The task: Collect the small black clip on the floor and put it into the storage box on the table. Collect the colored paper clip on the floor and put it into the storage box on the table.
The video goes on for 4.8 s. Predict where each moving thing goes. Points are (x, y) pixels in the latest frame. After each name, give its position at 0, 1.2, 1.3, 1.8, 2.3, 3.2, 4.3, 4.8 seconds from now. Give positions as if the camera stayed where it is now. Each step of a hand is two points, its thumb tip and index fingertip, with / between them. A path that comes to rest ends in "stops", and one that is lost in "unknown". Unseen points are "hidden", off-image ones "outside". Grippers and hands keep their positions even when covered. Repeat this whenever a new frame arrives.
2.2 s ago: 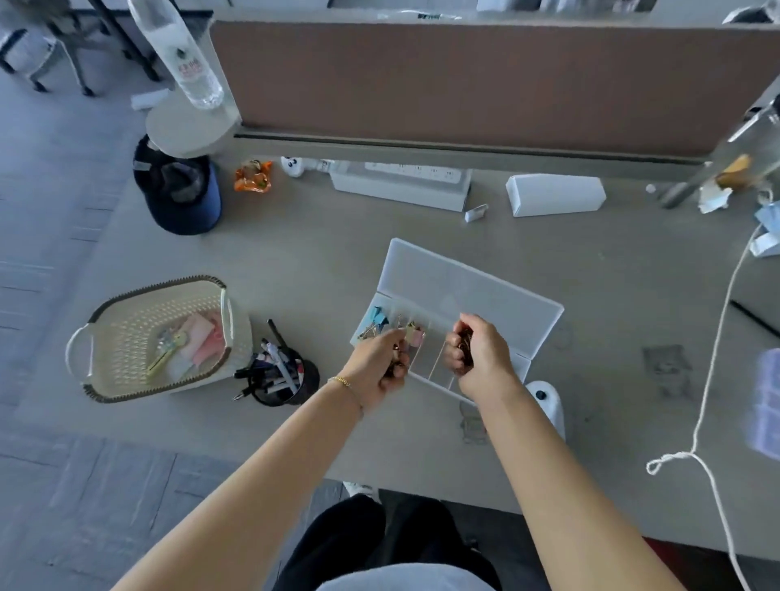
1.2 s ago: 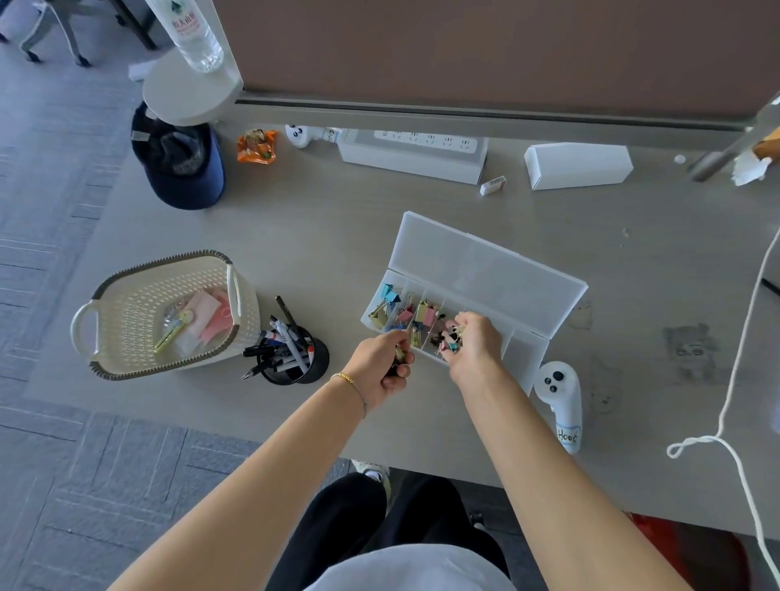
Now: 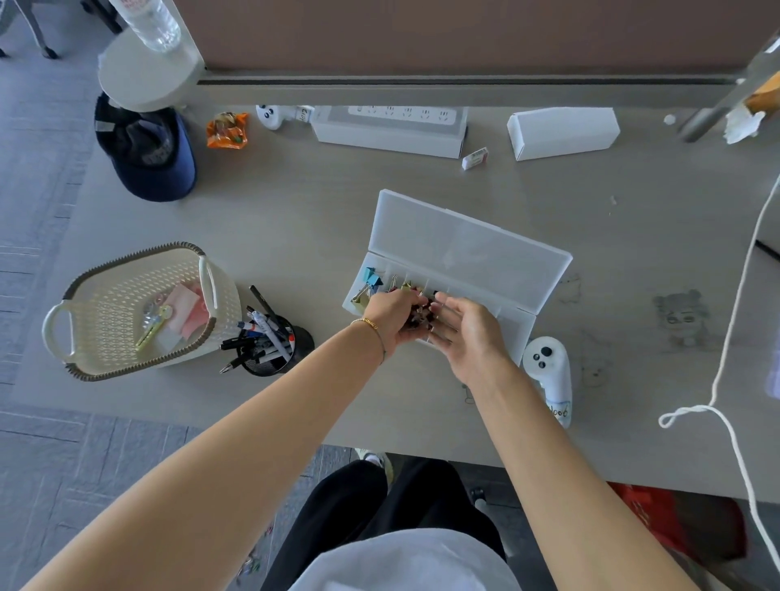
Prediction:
left hand: (425, 301)/(426, 300) (426, 300)/(435, 309) (428, 300)/(432, 311) (318, 333)/(317, 323) (76, 539)/(75, 529) outside (229, 549)/(227, 544) (229, 538)/(229, 536)
right hand: (442, 303)/(429, 298) (450, 298)/(437, 291) (446, 301)/(432, 292) (344, 327)/(327, 323) (114, 506)/(87, 496) outside (218, 515)/(214, 521) (218, 512)/(213, 511)

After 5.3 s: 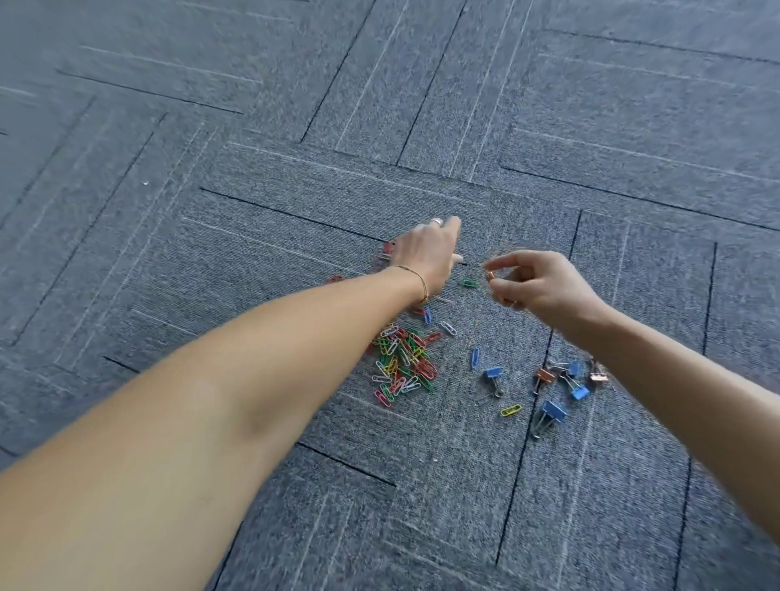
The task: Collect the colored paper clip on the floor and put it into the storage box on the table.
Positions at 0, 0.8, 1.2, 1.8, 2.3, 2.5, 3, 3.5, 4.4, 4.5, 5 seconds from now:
copper binder clip: (445, 285) (446, 327) hidden hidden hidden hidden hidden hidden hidden hidden hidden
small blue binder clip: (494, 373) (526, 359) (544, 351) hidden hidden hidden hidden hidden hidden hidden hidden
small blue binder clip: (579, 392) (579, 392) (579, 392) (579, 392) (584, 395) (615, 394) (720, 392) (657, 349) (550, 273) (571, 212) hidden
small copper binder clip: (598, 379) (598, 379) (598, 379) (598, 379) (598, 379) (598, 379) (598, 379) (598, 379) (526, 261) (546, 202) hidden
left hand: (458, 252)/(449, 236) (471, 315)/(466, 329) (487, 352)/(479, 372) (564, 372)/(534, 357) (540, 352)/(547, 382) (556, 345)/(540, 382) (597, 363)/(570, 378) (576, 330)/(562, 349) (507, 246)/(513, 291) (510, 176)/(515, 231) unknown
right hand: (489, 286)/(485, 274) (474, 366)/(515, 370) (544, 347)/(540, 371) (596, 375)/(608, 388) (573, 393)/(601, 388) (600, 379)/(600, 384) (707, 338)/(710, 394) (629, 349)/(643, 385) (537, 262)/(529, 273) (555, 198)/(551, 210) unknown

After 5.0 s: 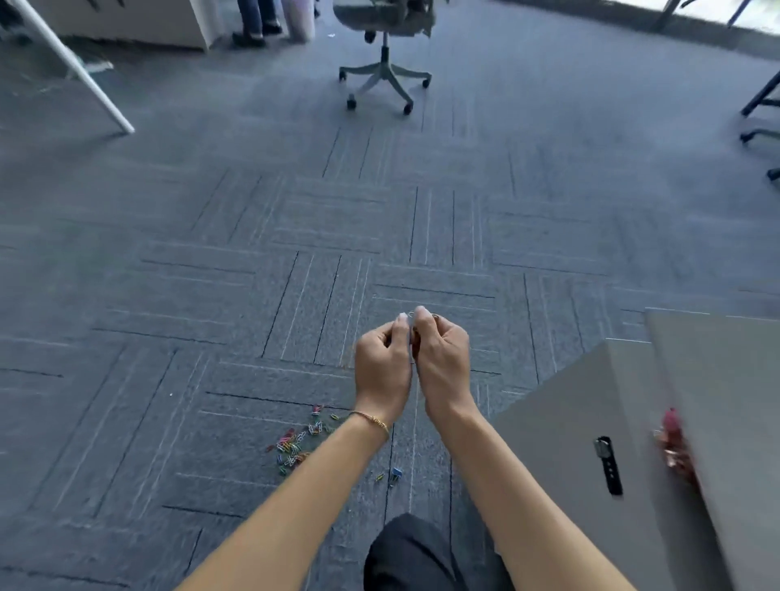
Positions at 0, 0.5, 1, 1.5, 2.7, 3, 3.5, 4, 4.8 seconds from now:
left hand: (403, 316)/(406, 356) outside unknown
right hand: (417, 312)/(421, 344) outside unknown

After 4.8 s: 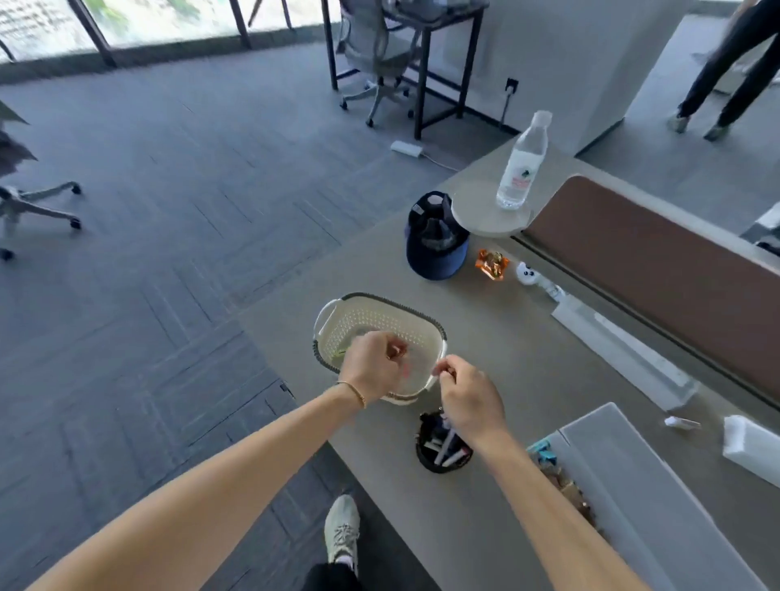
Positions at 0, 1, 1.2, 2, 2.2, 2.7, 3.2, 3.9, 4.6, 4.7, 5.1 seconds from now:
bunch of colored paper clips: hidden hidden hidden hidden hidden hidden hidden (206, 537) (204, 565) (206, 569) (199, 585)
left hand: (397, 363)/(406, 354) (321, 353)/(329, 349) (272, 380)/(281, 367) outside outside (172, 585)/(167, 571) (189, 573)/(178, 569) (207, 536)/(205, 537) (199, 555)/(202, 559) (202, 554)/(203, 561) (206, 575)/(200, 581)
right hand: (446, 374)/(431, 376) (353, 348)/(349, 348) (311, 373)/(301, 364) (129, 564)/(107, 559) (125, 575)/(109, 572) (187, 553)/(175, 554) (208, 530)/(205, 533) (205, 512)/(208, 514) (222, 553)/(201, 542) (219, 548)/(200, 540) (222, 533)/(222, 539)

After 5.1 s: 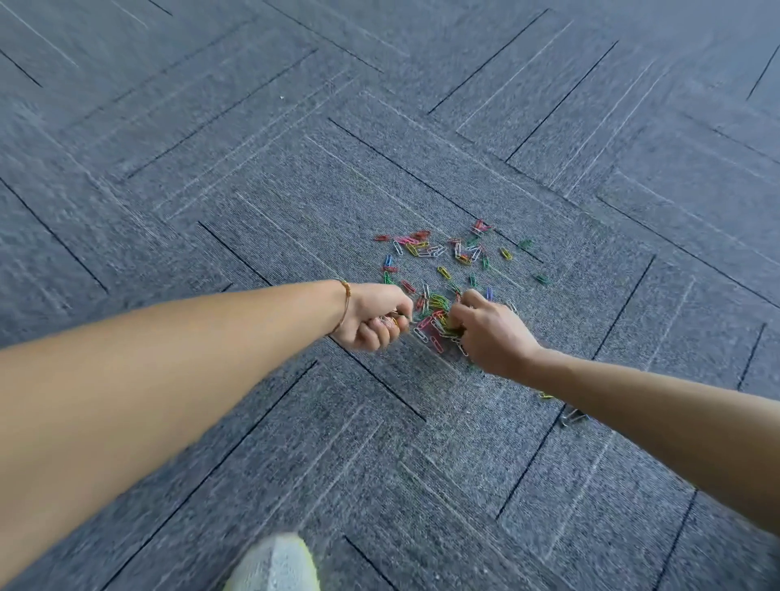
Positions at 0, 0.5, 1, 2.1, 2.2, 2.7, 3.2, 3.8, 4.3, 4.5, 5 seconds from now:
bunch of colored paper clips: (390, 318) (386, 276) (379, 248) hidden hidden hidden (401, 281) (376, 307) hidden hidden hidden
bunch of colored paper clips: (452, 324) (471, 291) hidden hidden hidden (489, 297) hidden hidden hidden (510, 326) hidden
left hand: (406, 325)/(399, 320) (415, 262)/(407, 263) (392, 222)/(385, 232) (412, 222)/(376, 227) (420, 231)/(384, 231) (423, 248)/(414, 257) (420, 267)/(405, 262) (390, 297)/(410, 290) (426, 281)/(406, 301) (457, 324)/(422, 306) (461, 330)/(444, 338)
right hand: (475, 326)/(463, 329) (469, 294)/(457, 282) (483, 241)/(484, 249) (457, 243)/(464, 258) (457, 244)/(463, 262) (485, 260)/(488, 284) (453, 299)/(473, 327) (421, 303)/(443, 309) (461, 300)/(467, 313) (494, 302)/(501, 316) (500, 304)/(506, 339)

